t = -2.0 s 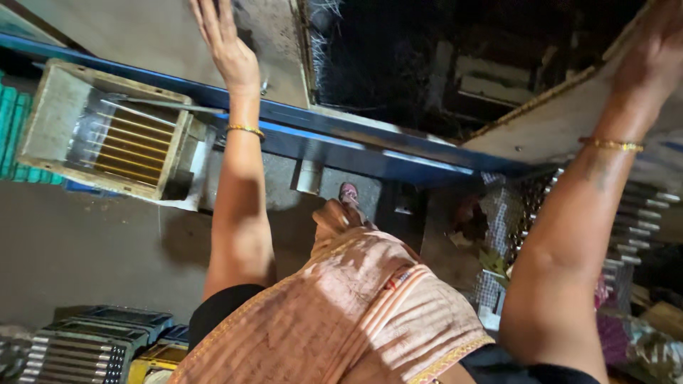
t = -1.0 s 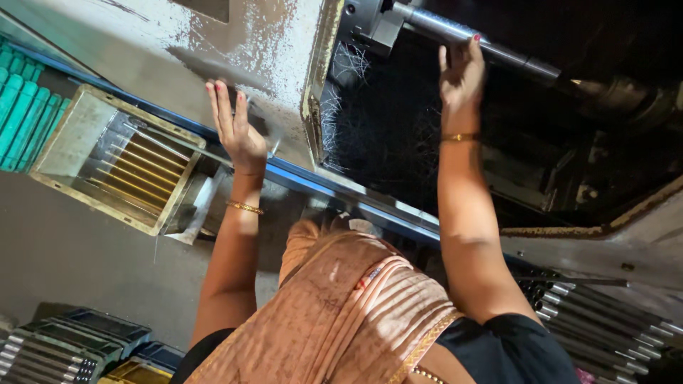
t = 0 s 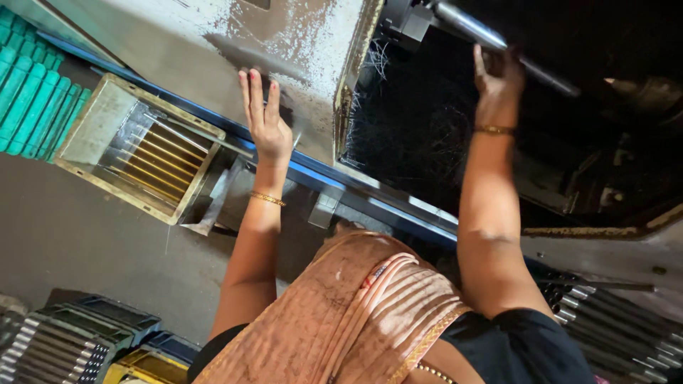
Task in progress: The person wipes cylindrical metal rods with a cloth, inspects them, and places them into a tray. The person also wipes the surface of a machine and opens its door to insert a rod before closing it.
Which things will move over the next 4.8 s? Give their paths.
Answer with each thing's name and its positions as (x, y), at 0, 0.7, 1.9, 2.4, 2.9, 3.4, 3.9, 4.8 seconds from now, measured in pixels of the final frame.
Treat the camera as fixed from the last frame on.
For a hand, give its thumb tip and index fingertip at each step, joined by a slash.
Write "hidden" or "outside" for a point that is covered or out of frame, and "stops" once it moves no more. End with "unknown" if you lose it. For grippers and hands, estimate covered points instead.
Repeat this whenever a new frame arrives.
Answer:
shiny machined steel rod: (504, 48) (442, 190) outside outside outside outside stops
left hand: (268, 102)/(277, 79) (271, 92)/(280, 67) (268, 143)/(240, 124) (454, 327)/(465, 320) (502, 357)/(512, 349) (557, 372)/(554, 363) (568, 368)/(570, 375) outside
right hand: (521, 28)/(507, 23) (450, 168)/(431, 172) outside outside outside (552, 382)/outside outside outside

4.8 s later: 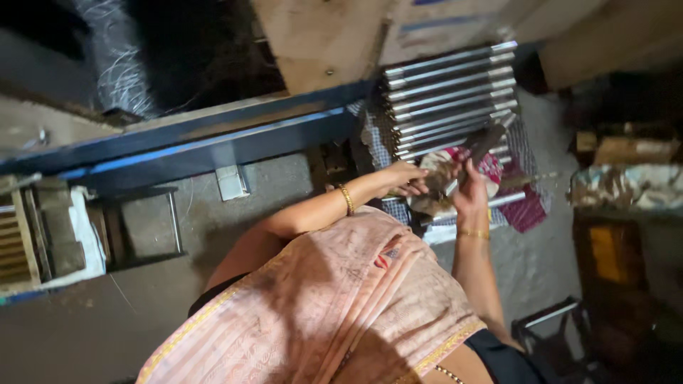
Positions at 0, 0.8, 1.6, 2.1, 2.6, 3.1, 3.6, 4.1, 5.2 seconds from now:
dark steel rod with bright end: (480, 149) (262, 172) (225, 98) (188, 35) outside (222, 53) outside outside outside
left hand: (432, 172)/(431, 181) (245, 138)/(245, 138) outside outside outside outside outside outside outside
right hand: (469, 149)/(460, 147) (281, 211)/(273, 176) (211, 92)/(215, 96) (166, 23)/(162, 19) outside (203, 33)/(203, 40) (201, 26)/outside outside outside

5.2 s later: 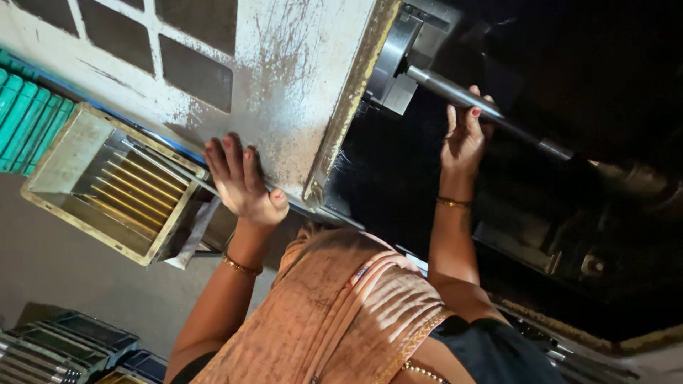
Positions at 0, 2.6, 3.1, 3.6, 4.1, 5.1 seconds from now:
dark steel rod with bright end: (489, 113) hidden hidden hidden hidden (486, 162)
left hand: (276, 187)/(246, 147) (250, 161)/(243, 135) (254, 162)/(251, 139) (231, 161)/(237, 148) (194, 166)/(193, 153) (176, 192)/(169, 177)

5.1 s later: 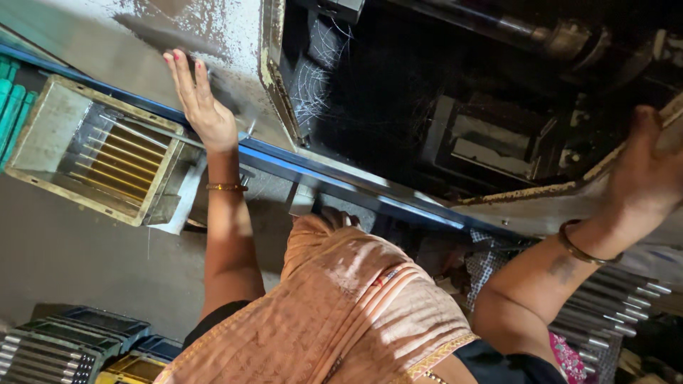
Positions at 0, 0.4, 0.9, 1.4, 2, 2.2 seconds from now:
right hand: (637, 134)/(661, 122) (644, 128)/(648, 141) (644, 139)/(664, 136) (638, 133)/(680, 117) (641, 116)/outside (624, 113)/(674, 86)

